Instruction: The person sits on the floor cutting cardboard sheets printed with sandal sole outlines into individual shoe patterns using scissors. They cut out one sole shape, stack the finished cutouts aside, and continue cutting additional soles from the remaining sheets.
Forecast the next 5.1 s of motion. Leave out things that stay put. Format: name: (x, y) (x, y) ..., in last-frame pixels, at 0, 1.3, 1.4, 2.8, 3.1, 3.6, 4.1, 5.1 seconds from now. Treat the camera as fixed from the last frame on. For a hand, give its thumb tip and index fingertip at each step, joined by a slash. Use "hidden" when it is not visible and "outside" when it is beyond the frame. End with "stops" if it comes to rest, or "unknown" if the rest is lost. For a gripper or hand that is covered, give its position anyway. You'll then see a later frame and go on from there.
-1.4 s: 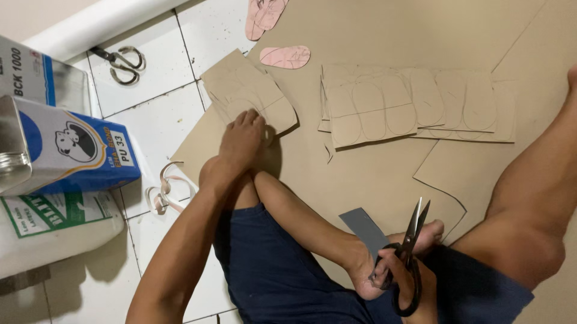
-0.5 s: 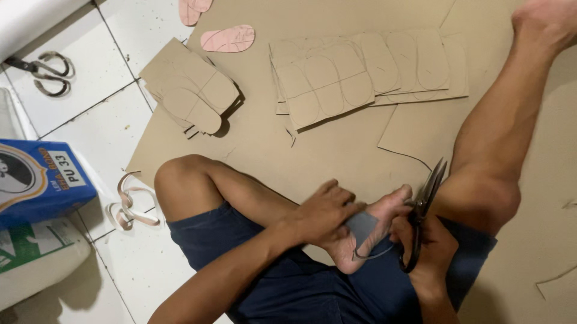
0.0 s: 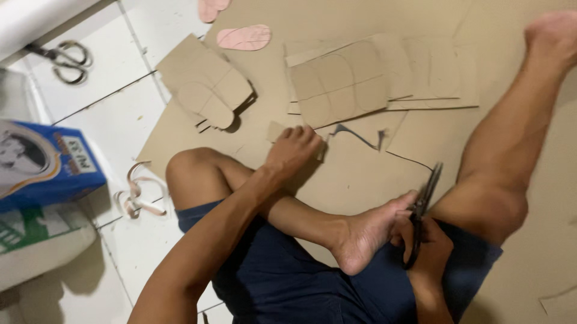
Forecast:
large black scissors: (419, 214) (469, 224) (451, 225) (391, 250) (389, 254) (398, 272) (393, 267) (390, 277)
shorter cardboard sheet with sole outlines: (339, 86) (339, 86) (339, 86) (392, 147) (395, 155) (420, 190) (433, 200) (419, 221)
rectangular gray and tan offcut: (294, 140) outside outside outside outside outside outside hidden
left hand: (318, 151)/(320, 133) (554, 124)/(564, 88) (437, 119)/(425, 101) (358, 192)/(362, 178) (357, 199)/(361, 187) (371, 224)/(370, 224) (370, 224)/(374, 220) (361, 223)/(370, 222)
right hand: (402, 218)/(399, 220) (455, 223)/(440, 228) (444, 227)/(435, 224) (390, 268)/(365, 238) (376, 282)/(367, 245) (383, 288)/(372, 259) (381, 295)/(374, 260) (369, 276)/(368, 260)

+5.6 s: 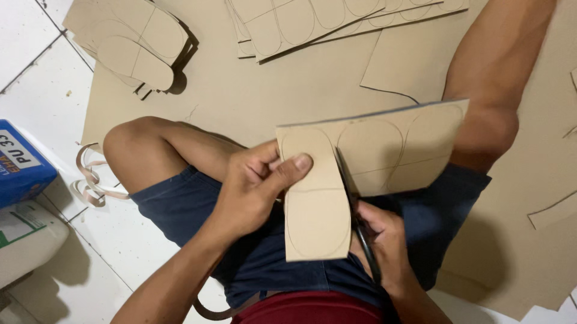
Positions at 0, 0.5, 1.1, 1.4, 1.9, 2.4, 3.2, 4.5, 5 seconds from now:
large black scissors: (357, 221) (349, 231) (361, 237) (363, 229) (360, 232) (354, 231) (346, 234) (352, 221) (356, 221)
shorter cardboard sheet with sole outlines: (370, 162) (341, 130) stops
tan sole cutout with gray backing: hidden (298, 178) (320, 216) (324, 220) (318, 232) (302, 240) (263, 243) (264, 187) (269, 172)
left hand: (306, 163)/(321, 158) (292, 156)/(300, 147) (316, 178)/(324, 173) (320, 182)/(330, 179) (319, 187)/(333, 184) (315, 193)/(327, 195) (302, 201)/(282, 206) (304, 183)/(311, 196) (307, 182)/(305, 192)
right hand: (336, 225)/(335, 207) (324, 216)/(321, 215) (334, 216)/(332, 179) (336, 217)/(332, 195) (336, 225)/(332, 204) (330, 234)/(324, 203) (325, 255)/(324, 231) (344, 243)/(326, 206) (355, 246)/(329, 204)

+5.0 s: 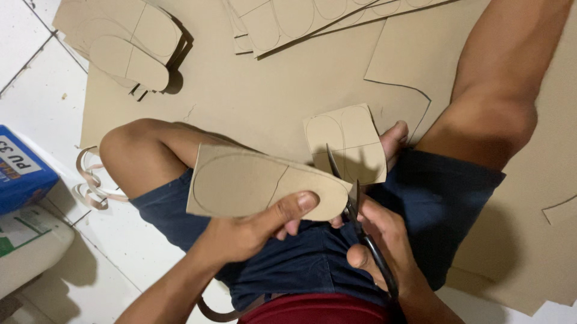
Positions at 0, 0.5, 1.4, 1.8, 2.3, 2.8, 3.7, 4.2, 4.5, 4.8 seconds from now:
large black scissors: (361, 232) (354, 236) (355, 229) (360, 235) (375, 247) (374, 245) (367, 235) (370, 243) (365, 238) (357, 232)
tan sole cutout with gray backing: (269, 184) (260, 166) (290, 154) (308, 179) (327, 207) (328, 218) (319, 244) (313, 248) (307, 245) (280, 227)
left hand: (309, 195)/(307, 204) (303, 194)/(297, 198) (296, 169)/(301, 185) (310, 193)/(315, 212) (317, 194)/(328, 195) (318, 199)/(332, 198) (316, 212)/(333, 207) (318, 222)/(336, 216) (315, 221)/(338, 216) (294, 189)/(309, 190)
right hand: (360, 262)/(333, 212) (353, 269)/(327, 218) (339, 257)/(339, 235) (335, 243)/(331, 221) (348, 236)/(343, 213) (347, 241)/(343, 228) (344, 247)/(344, 234) (341, 251)/(343, 216) (339, 249)/(337, 220) (338, 257)/(339, 234)

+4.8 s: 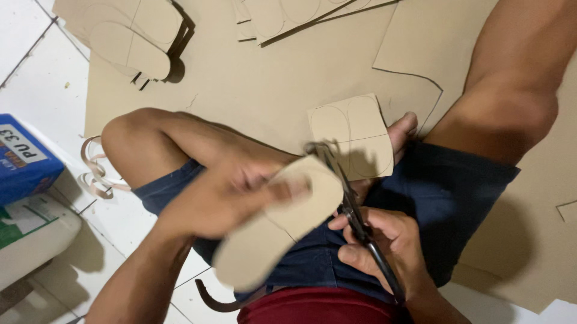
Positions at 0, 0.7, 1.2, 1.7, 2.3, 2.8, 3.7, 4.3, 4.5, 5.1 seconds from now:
large black scissors: (359, 227) (369, 227) (370, 229) (365, 229) (363, 236) (359, 237) (364, 233) (390, 196) (399, 179) (409, 174)
tan sole cutout with gray backing: (278, 221) (279, 196) (274, 190) (268, 185) (275, 190) (279, 194) (282, 183) (327, 201) (351, 196) (354, 154)
left hand: (293, 183)/(309, 183) (309, 189)/(332, 189) (306, 188)/(318, 191) (305, 191)/(308, 195) (308, 211)/(311, 206) (304, 215)/(303, 213) (305, 208)/(306, 206) (346, 215)/(355, 203) (325, 159)/(342, 153) (351, 167)/(355, 148)
right hand: (338, 252)/(340, 229) (364, 258)/(344, 215) (365, 260)/(337, 210) (358, 264)/(341, 224) (360, 271)/(347, 230) (351, 273)/(352, 241) (348, 271)/(350, 235) (355, 223)/(358, 202) (370, 208)/(351, 190) (372, 184)/(374, 185)

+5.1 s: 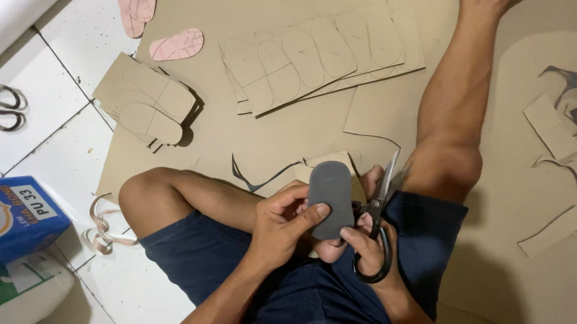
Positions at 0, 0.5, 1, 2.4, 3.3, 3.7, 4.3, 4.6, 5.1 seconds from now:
large black scissors: (377, 216) (367, 257) (359, 240) (361, 235) (359, 260) (356, 233) (360, 229) (368, 212) (351, 210)
tan sole cutout with gray backing: (330, 200) (330, 215) (324, 219) (320, 229) (325, 243) (268, 185) (287, 180) (241, 159) (151, 92)
left hand: (325, 208)/(327, 194) (312, 198)/(318, 188) (309, 195)/(316, 190) (296, 205)/(301, 184) (293, 219)/(312, 216) (291, 215)/(291, 198) (300, 214)/(300, 206) (206, 152)/(200, 153) (292, 183)/(286, 164)
right hand: (348, 226)/(351, 227) (342, 245)/(339, 227) (344, 237)/(346, 236) (346, 252)/(342, 232) (335, 255)/(335, 252) (338, 252)/(339, 244) (345, 241)/(347, 238) (351, 219)/(349, 227) (337, 220)/(343, 210)

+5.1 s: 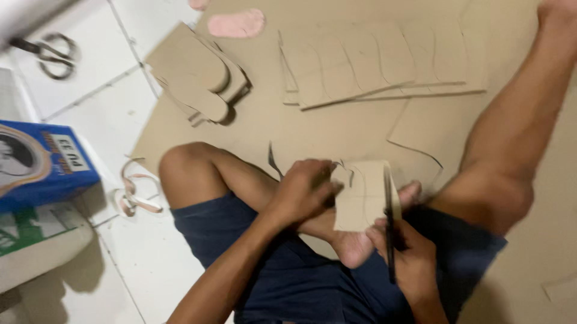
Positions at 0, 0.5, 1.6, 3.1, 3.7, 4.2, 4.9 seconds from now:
large black scissors: (390, 225) (393, 222) (422, 233) (376, 208) (400, 225) (396, 251) (399, 266)
shorter cardboard sheet with sole outlines: (365, 195) (365, 195) (370, 163) (209, 70) stops
longer cardboard sheet with sole outlines: (352, 65) (352, 65) (352, 65) (354, 59) (390, 97) (364, 154) (374, 182)
thin curved gray trimming: (278, 167) (301, 141) hidden hidden hidden hidden hidden
left hand: (333, 186)/(330, 166) (309, 164)/(307, 151) (359, 167)/(360, 156) (333, 82)/(309, 73) (350, 147)/(343, 115) (325, 193)/(323, 159) (328, 216)/(330, 191)
right hand: (374, 233)/(381, 223) (378, 229)/(382, 226) (409, 243)/(399, 238) (361, 217)/(367, 211) (405, 243)/(377, 213) (383, 271)/(374, 236) (386, 282)/(372, 255)

